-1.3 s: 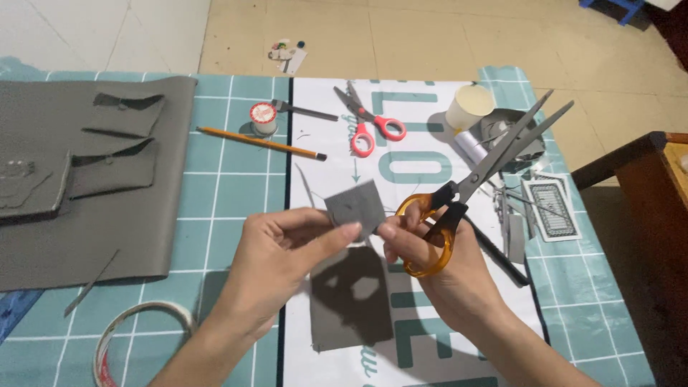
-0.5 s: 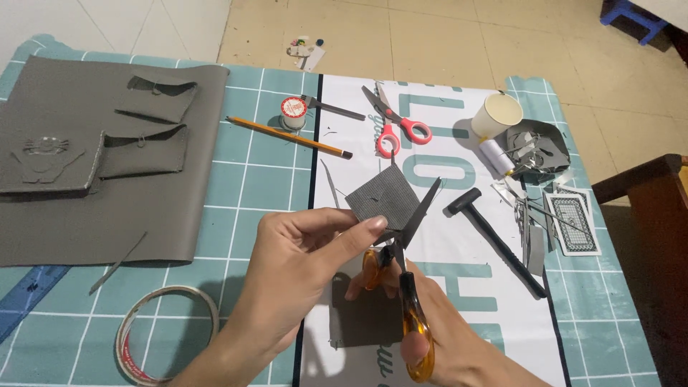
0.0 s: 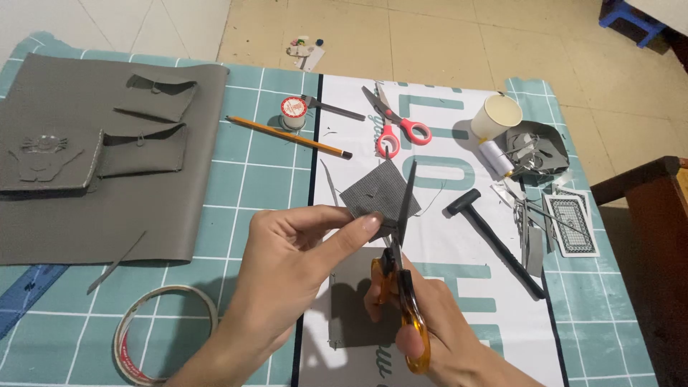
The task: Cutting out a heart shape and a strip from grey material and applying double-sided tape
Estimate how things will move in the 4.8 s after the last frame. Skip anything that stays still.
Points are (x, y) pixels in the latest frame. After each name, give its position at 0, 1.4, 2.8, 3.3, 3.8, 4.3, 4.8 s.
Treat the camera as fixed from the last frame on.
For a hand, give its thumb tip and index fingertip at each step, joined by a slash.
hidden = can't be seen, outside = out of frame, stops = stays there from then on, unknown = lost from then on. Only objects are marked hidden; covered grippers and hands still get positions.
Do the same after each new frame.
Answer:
small grey heart piece: (381, 197) (381, 209) (376, 205) (378, 207) (372, 206) (364, 200) (348, 195)
left hand: (376, 223)/(378, 227) (381, 226)/(378, 235) (374, 219)/(369, 225) (377, 222)/(368, 227) (365, 214)/(359, 217) (352, 204)/(352, 201) (342, 193)/(343, 188)
right hand: (416, 333)/(374, 295) (417, 331)/(390, 306) (416, 336)/(395, 311) (414, 326)/(396, 311) (415, 329)/(403, 319) (407, 332)/(406, 326) (389, 331)/(406, 330)

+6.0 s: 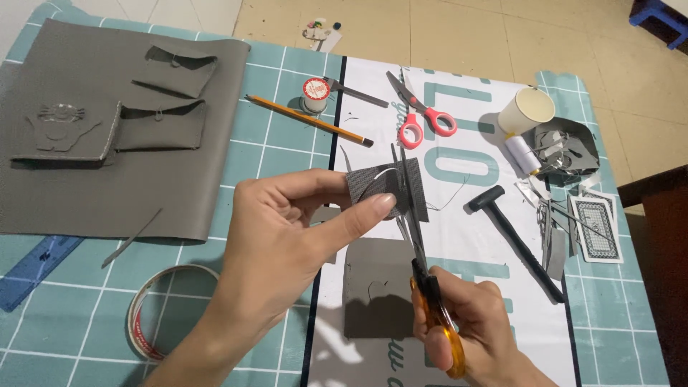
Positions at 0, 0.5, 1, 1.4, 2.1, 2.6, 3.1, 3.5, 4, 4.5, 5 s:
orange-handled scissors: (421, 267) (420, 266) (418, 268) (418, 267) (424, 251) (482, 192) (500, 204) (502, 208) (502, 206) (506, 275) (450, 314)
small grey heart piece: (383, 191) (379, 184) (375, 182) (376, 183) (381, 187) (383, 167) (425, 227) (433, 239) (425, 255) (434, 257) (454, 254)
grey square scrap with heart-shaped hole: hidden hidden hidden hidden (379, 152) (417, 151) (456, 149) stops
left hand: (389, 203)/(387, 191) (381, 197)/(374, 179) (376, 188)/(362, 167) (377, 185)/(353, 167) (382, 194)/(372, 180) (382, 188)/(368, 175) (412, 231)/(412, 234) (421, 259)/(436, 212) (416, 256)/(410, 247) (425, 263)/(421, 250) (449, 271)/(430, 252)
right hand: (435, 341)/(426, 326) (420, 332)/(436, 334) (426, 336)/(434, 330) (427, 332)/(436, 330) (458, 314)/(437, 311) (557, 196)/(455, 254) (475, 249)/(454, 259) (442, 258)/(448, 257) (458, 254)/(450, 249) (500, 306)/(498, 283) (432, 350)/(390, 319)

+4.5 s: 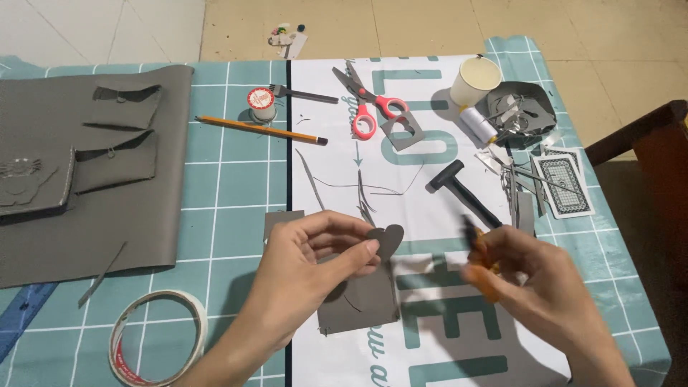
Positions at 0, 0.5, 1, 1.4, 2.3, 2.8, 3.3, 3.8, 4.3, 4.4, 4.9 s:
orange-handled scissors: (476, 245) (418, 292) (411, 289) (412, 286) (416, 290) (577, 250) (519, 223) (507, 212) (511, 199) stops
small grey heart piece: (386, 240) (399, 233) (395, 236) (393, 230) (395, 237) (398, 230) (408, 246) (398, 242) (406, 240) stops
left hand: (376, 247)/(375, 235) (393, 251)/(379, 235) (386, 257)/(379, 233) (390, 254)/(379, 231) (393, 262)/(385, 246) (384, 243)/(385, 217) (399, 263)/(399, 240) (396, 259)/(393, 252) (400, 265)/(398, 262) stops
right hand: (474, 276)/(470, 254) (399, 330)/(365, 307) (426, 356)/(373, 315) (415, 331)/(389, 337) (418, 340)/(398, 338) (501, 296)/(474, 275) (418, 252)/(421, 248) (407, 246)/(414, 248) (417, 235)/(425, 234) (418, 234)/(425, 236) (414, 238)/(422, 244)

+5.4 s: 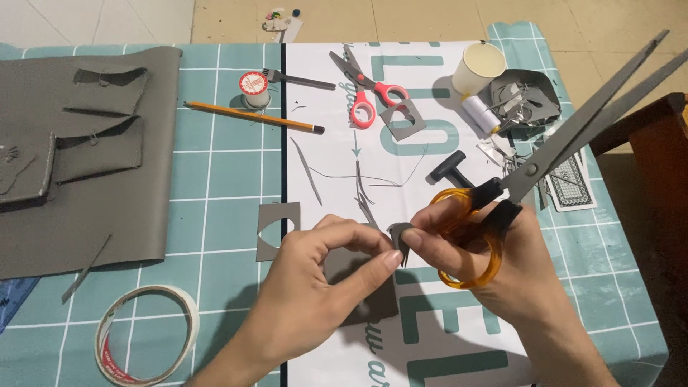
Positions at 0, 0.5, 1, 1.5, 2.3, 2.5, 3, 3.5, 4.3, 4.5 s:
orange-handled scissors: (511, 188) (495, 229) (405, 287) (514, 211) (510, 198) (519, 194) (515, 199) (504, 203) (371, 295) (368, 293)
small grey heart piece: (399, 238) (383, 223) (376, 216) (413, 252) (406, 241) (408, 236) (403, 232) (397, 236) (358, 214) (352, 215)
left hand: (394, 258)/(393, 259) (379, 242)/(381, 246) (377, 242)/(377, 245) (402, 277)/(405, 267) (394, 260)/(400, 257) (396, 260)/(395, 254) (392, 259)/(391, 256) (392, 260)/(390, 259) (358, 232)/(349, 248) (352, 231)/(342, 248)
right hand: (411, 236)/(425, 234) (448, 269)/(402, 269) (409, 355)/(363, 321) (417, 257)/(421, 257) (413, 243)/(416, 256) (415, 237)/(419, 247) (410, 234)/(416, 243) (401, 243)/(408, 253) (381, 346)/(362, 334) (373, 342)/(351, 331)

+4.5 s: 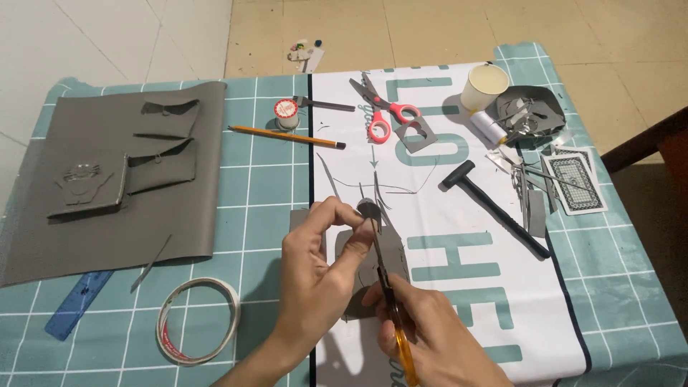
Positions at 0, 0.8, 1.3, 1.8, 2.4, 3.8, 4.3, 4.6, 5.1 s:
orange-handled scissors: (386, 285) (397, 274) (397, 268) (400, 263) (399, 271) (415, 270) (413, 268) (414, 272) (425, 275)
small grey heart piece: (370, 211) (378, 217) (381, 212) (386, 209) (387, 217) (398, 221) (396, 218) (397, 224) (397, 227)
left hand: (370, 224)/(361, 238) (377, 228)/(367, 250) (383, 227)/(370, 243) (385, 222)/(381, 236) (375, 225)/(376, 242) (389, 236)/(388, 237) (390, 237)/(390, 235) (389, 242)/(389, 237) (383, 242)/(386, 236)
right hand: (391, 327)/(371, 319) (388, 299)/(379, 306) (405, 297)/(372, 314) (405, 302)/(388, 318) (407, 310)/(380, 323) (426, 313)/(406, 327) (425, 308)/(405, 321) (428, 312)/(407, 325) (453, 323)/(427, 331)

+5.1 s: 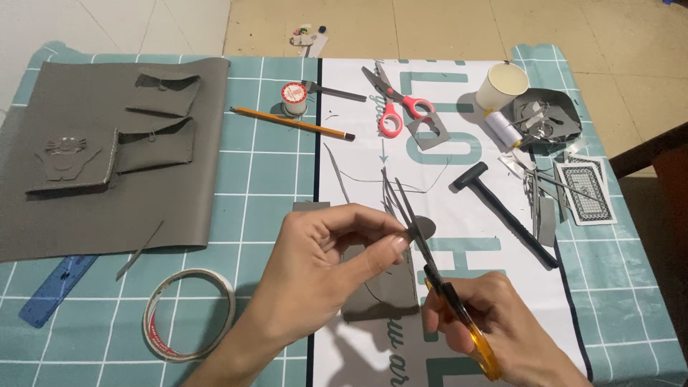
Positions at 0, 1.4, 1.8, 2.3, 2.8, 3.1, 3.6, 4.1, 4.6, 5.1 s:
orange-handled scissors: (437, 279) (438, 278) (439, 261) (428, 243) (479, 189) (447, 207) (446, 193) stops
small grey heart piece: (418, 229) (400, 242) (391, 227) (381, 213) (386, 208) (393, 209) (409, 222) (418, 231) (413, 219) (406, 217)
left hand: (403, 245)/(405, 237) (387, 244)/(388, 250) (380, 228)/(380, 235) (371, 215)/(370, 220) (380, 206)/(381, 214) (383, 202)/(389, 217) (397, 220)/(399, 228) (408, 234)/(417, 232) (405, 229)/(402, 207) (405, 229)/(396, 211)
right hand: (465, 331)/(435, 337) (476, 320)/(476, 338) (461, 299)/(472, 318) (449, 278)/(468, 292) (464, 223)/(500, 240) (459, 228)/(482, 237) (416, 236)/(418, 227) (426, 230)/(418, 222) (434, 217)/(418, 208) (418, 223)/(415, 222)

